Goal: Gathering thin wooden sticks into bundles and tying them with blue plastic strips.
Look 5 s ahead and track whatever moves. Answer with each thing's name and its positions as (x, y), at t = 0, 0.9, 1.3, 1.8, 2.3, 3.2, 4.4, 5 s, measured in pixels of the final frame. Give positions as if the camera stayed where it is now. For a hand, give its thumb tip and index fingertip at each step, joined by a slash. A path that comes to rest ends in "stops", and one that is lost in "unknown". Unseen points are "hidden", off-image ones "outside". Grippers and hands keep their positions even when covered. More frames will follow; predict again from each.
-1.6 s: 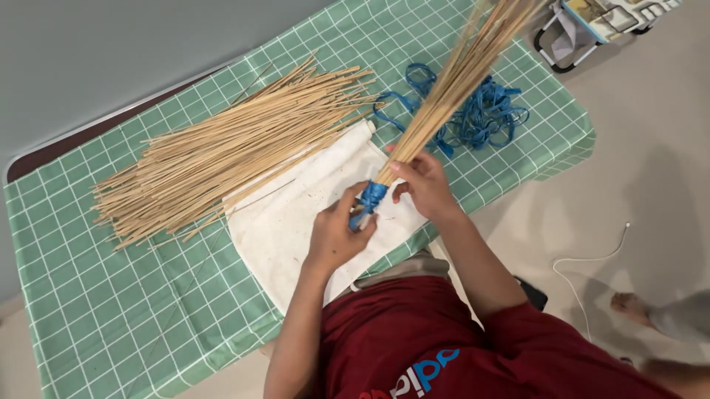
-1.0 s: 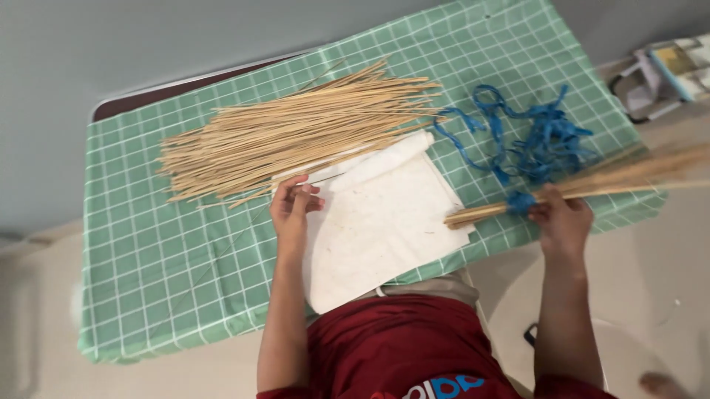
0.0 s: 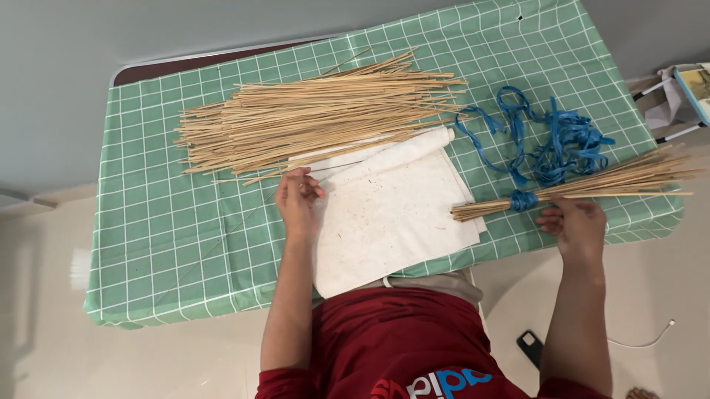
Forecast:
untied bunch of thin wooden sticks: hidden hidden (319, 144) (277, 151) (311, 179) (339, 187) (310, 185) (300, 192)
left hand: (301, 176)/(309, 173) (318, 149)/(322, 139) (317, 152)/(323, 139) (249, 158)/(259, 154) (265, 191)/(277, 186) (302, 199)/(319, 192) (342, 162)/(361, 166) (316, 178)/(323, 167)
right hand: (551, 193)/(571, 200) (398, 206)/(403, 203) (395, 210)/(399, 208) (394, 210)/(395, 208) (434, 158)/(453, 138) (454, 149)/(468, 127) (426, 157)/(433, 155) (417, 137)/(417, 129)

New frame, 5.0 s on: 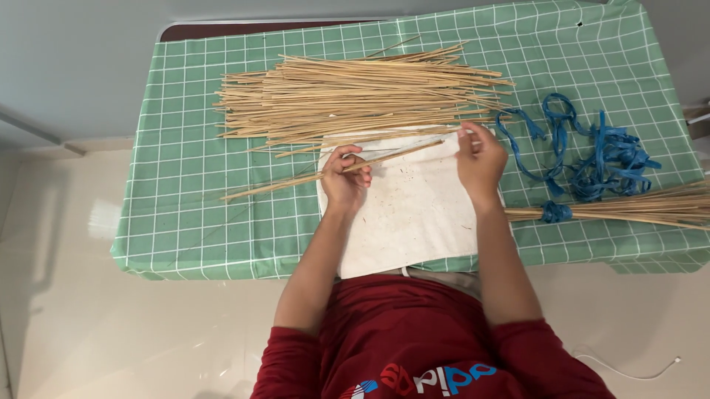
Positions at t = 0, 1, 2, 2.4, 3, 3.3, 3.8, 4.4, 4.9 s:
untied bunch of thin wooden sticks: (333, 172) (327, 174) (336, 170) (308, 174) (316, 174) (321, 174) (320, 175) (321, 176) (313, 183)
left hand: (351, 160)/(359, 150) (357, 158)/(364, 150) (364, 151)/(381, 160) (389, 165)/(394, 171) (370, 153)/(392, 169) (364, 152)/(385, 167) (364, 150)/(386, 166) (361, 147)/(386, 149) (383, 162)/(386, 151)
right hand: (461, 133)/(462, 124) (444, 110)/(439, 109) (488, 125)/(458, 112) (407, 148)/(404, 175) (418, 150)/(425, 181) (426, 132)/(432, 154) (431, 121)/(427, 117) (458, 104)/(448, 108) (401, 156)/(394, 157)

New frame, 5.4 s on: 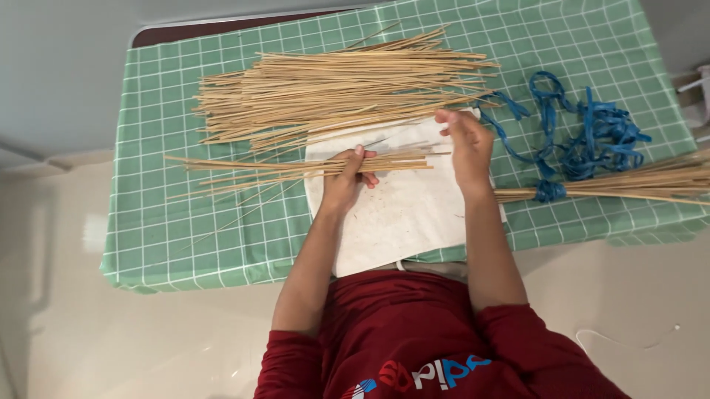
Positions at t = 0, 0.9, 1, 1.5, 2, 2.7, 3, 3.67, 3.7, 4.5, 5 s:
untied bunch of thin wooden sticks: (316, 168) (295, 173) (295, 174) (291, 178) (299, 175) (291, 167) (291, 171) (282, 179) (282, 179) (294, 172) (294, 172)
left hand: (360, 147)/(374, 154) (361, 147)/(372, 155) (361, 146)/(371, 154) (342, 141)/(357, 148) (359, 146)/(369, 153) (383, 159)/(387, 167) (369, 151)/(377, 158) (354, 145)/(361, 135) (354, 145)/(359, 133) (348, 144)/(361, 147) (354, 147)/(365, 152)
right hand: (451, 114)/(436, 111) (391, 161)/(389, 156) (391, 158)/(390, 154) (413, 145)/(413, 136) (407, 152)/(412, 144) (400, 142)/(391, 153) (423, 108)/(424, 104) (415, 83)/(408, 85) (414, 85)/(407, 85) (496, 102)/(467, 107) (485, 106)/(457, 118)

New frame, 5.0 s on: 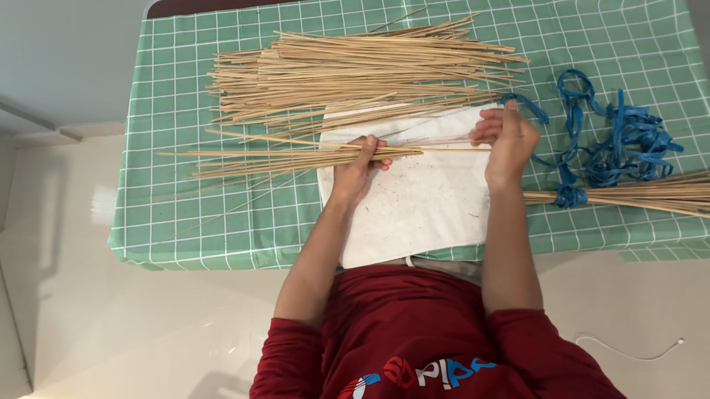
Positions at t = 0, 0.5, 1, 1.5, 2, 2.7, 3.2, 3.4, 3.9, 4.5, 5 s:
untied bunch of thin wooden sticks: (307, 158) (301, 156) (299, 157) (299, 154) (301, 157) (290, 164) (303, 156) (309, 157) (290, 158) (292, 160) (297, 164)
left hand: (372, 137)/(382, 143) (386, 144)/(391, 148) (402, 153)/(403, 156) (371, 136)/(397, 154) (363, 133)/(389, 151) (352, 129)/(365, 113) (348, 129)/(371, 138) (363, 132)/(380, 145) (376, 140)/(391, 148) (369, 135)/(393, 130) (367, 151)/(388, 151)
right hand: (513, 103)/(482, 114) (423, 121)/(405, 132) (416, 134)/(402, 149) (410, 135)/(413, 156) (423, 109)/(421, 96) (409, 129)/(395, 132) (459, 113)/(464, 94) (478, 111)/(466, 93) (405, 151)/(406, 155) (418, 139)/(428, 172) (431, 128)/(422, 144)

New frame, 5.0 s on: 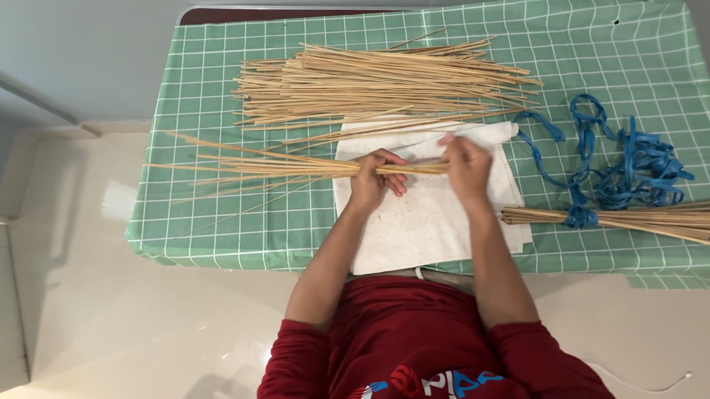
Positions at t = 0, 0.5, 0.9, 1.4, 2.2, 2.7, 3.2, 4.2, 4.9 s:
untied bunch of thin wooden sticks: (316, 167) (317, 170) (315, 172) (309, 171) (336, 167) (328, 165) (324, 174) (318, 168) (324, 168)
left hand: (384, 159)/(404, 160) (381, 158)/(401, 157) (382, 155)/(399, 142) (385, 143)/(392, 138) (387, 147)/(406, 158) (384, 142)/(405, 151) (411, 160)/(416, 150) (396, 146)/(405, 145) (398, 151)/(408, 151)
right hand: (449, 140)/(439, 156) (445, 124)/(444, 122) (450, 105)/(447, 103) (421, 151)/(414, 156) (519, 122)/(481, 125) (481, 136)/(435, 133) (445, 145)/(440, 160) (484, 120)/(483, 115) (475, 132)/(455, 123)

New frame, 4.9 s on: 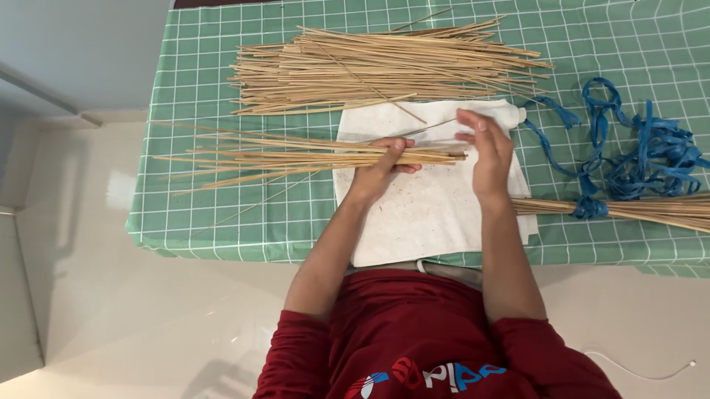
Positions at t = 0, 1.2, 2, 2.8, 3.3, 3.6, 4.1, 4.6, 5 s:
untied bunch of thin wooden sticks: (324, 158) (310, 161) (310, 161) (302, 163) (306, 167) (304, 179) (305, 171) (302, 163) (303, 164)
left hand: (400, 140)/(411, 140) (396, 136)/(408, 126) (390, 135)/(406, 148) (394, 134)/(396, 118) (393, 134)/(404, 139) (406, 142)/(415, 142) (379, 134)/(402, 139) stops
right hand: (482, 120)/(461, 111) (449, 140)/(440, 133) (432, 110)/(432, 103) (425, 139)/(423, 133) (433, 110)/(411, 118) (419, 124)/(423, 145) (435, 101)/(424, 98) (405, 105)/(403, 89) (411, 109)/(409, 103)

